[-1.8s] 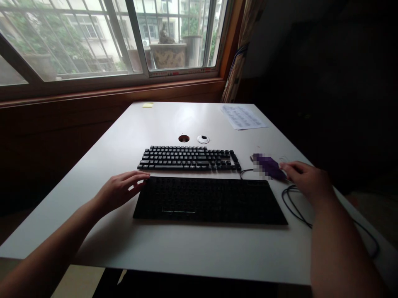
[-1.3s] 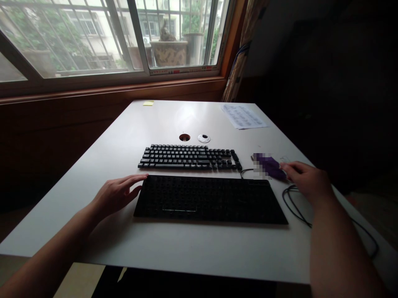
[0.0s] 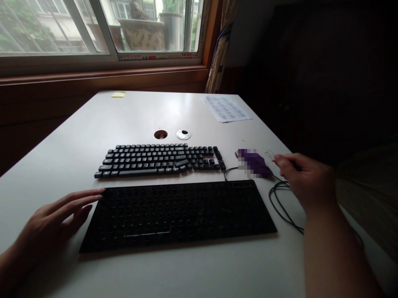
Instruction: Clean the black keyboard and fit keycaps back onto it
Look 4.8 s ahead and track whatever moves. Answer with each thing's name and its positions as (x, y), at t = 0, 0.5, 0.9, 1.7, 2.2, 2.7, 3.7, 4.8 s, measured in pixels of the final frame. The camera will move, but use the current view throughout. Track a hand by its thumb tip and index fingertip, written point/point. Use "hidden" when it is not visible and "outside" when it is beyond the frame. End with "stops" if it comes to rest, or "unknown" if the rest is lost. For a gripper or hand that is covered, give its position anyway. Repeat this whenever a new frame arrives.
black keycap: (104, 192) (104, 191) (104, 190) (109, 189) (109, 188) (109, 190) (111, 189) (108, 189)
right hand: (276, 158)/(275, 162) (272, 160)/(271, 163) (271, 160)/(271, 163) (269, 160)/(267, 163) (268, 162)/(268, 164) unknown

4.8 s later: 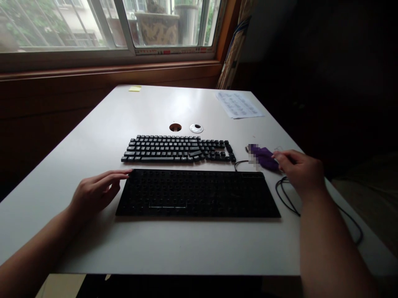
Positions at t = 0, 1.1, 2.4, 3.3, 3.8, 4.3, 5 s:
black keycap: hidden hidden (139, 137) (139, 136) (134, 135) (144, 171) (145, 171)
left hand: (118, 185)/(128, 180) (126, 180)/(131, 171) (138, 134)/(139, 133) (140, 135)/(140, 135) (134, 136)/(135, 135) (140, 174)/(144, 172) (142, 174)/(145, 173)
right hand: (275, 155)/(275, 159) (262, 158)/(263, 159) (256, 161)/(257, 162) stops

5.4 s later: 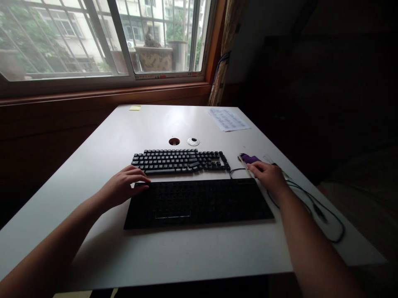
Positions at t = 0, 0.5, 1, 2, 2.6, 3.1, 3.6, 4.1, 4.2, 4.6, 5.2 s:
left hand: (148, 187)/(150, 184) (147, 187)/(149, 184) (147, 187)/(150, 185) (139, 195)/(150, 186) (139, 193)/(149, 186) (139, 191)/(149, 185) (135, 188)/(140, 181) (134, 189)/(137, 186) stops
right hand: (248, 166)/(250, 171) (248, 166)/(249, 171) (248, 166)/(250, 171) (248, 166)/(251, 171) (248, 166)/(250, 170) (248, 167)/(249, 170) (248, 167)/(249, 169) (179, 196)/(175, 191) (165, 203)/(161, 196) (152, 203)/(148, 185) (152, 204)/(147, 185)

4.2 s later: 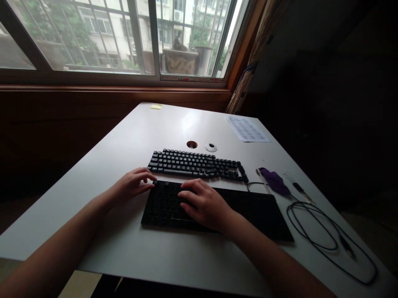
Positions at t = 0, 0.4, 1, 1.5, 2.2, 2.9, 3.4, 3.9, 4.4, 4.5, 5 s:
black keycap: hidden hidden hidden (165, 150) (165, 150) (164, 148) (161, 142) (167, 165) (174, 184) stops
left hand: (153, 185)/(156, 182) (153, 185)/(156, 183) (153, 183)/(156, 182) (148, 169)/(151, 167) (164, 150)/(165, 149) (166, 148)/(164, 148) (164, 143)/(161, 143) (164, 169)/(163, 166) (171, 185)/(172, 183) stops
right hand: (184, 205)/(180, 197) (170, 203)/(167, 184) (170, 203)/(167, 184) (170, 203)/(167, 183) (170, 203)/(167, 180) (170, 202)/(166, 184) (171, 203)/(167, 186) (196, 180)/(190, 173) (199, 180)/(193, 175) (198, 181)/(191, 176) (194, 184)/(187, 181)

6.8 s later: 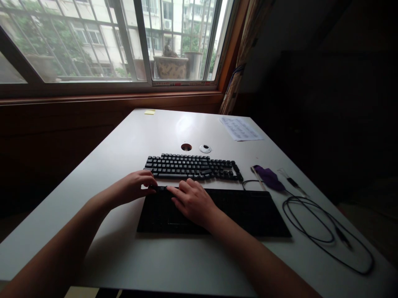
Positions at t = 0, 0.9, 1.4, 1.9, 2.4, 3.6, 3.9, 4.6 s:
left hand: (156, 191)/(157, 188) (153, 191)/(154, 189) (151, 191)/(151, 189) (151, 191)/(151, 188) (151, 191)/(151, 188) (161, 149)/(160, 149) (165, 153)/(163, 151) (163, 150)/(160, 149)

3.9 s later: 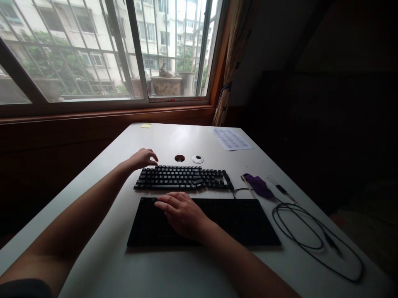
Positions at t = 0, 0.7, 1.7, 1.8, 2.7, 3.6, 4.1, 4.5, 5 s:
black keycap: (157, 166) (156, 160) (165, 198) (165, 199) (165, 198) (164, 200) (162, 199) stops
left hand: (159, 165)/(157, 162) (157, 162)/(154, 161) (163, 201)/(163, 199) (163, 201)/(163, 199) (161, 201)/(162, 199) (162, 201)/(163, 199) (157, 202)/(159, 200) (152, 202)/(153, 200) (152, 201)/(153, 200)
right hand: (167, 213)/(155, 205) (167, 215)/(156, 206) (182, 194)/(175, 188) (182, 194)/(174, 188) (176, 201)/(166, 198) (176, 204)/(165, 199) (174, 205)/(164, 198) stops

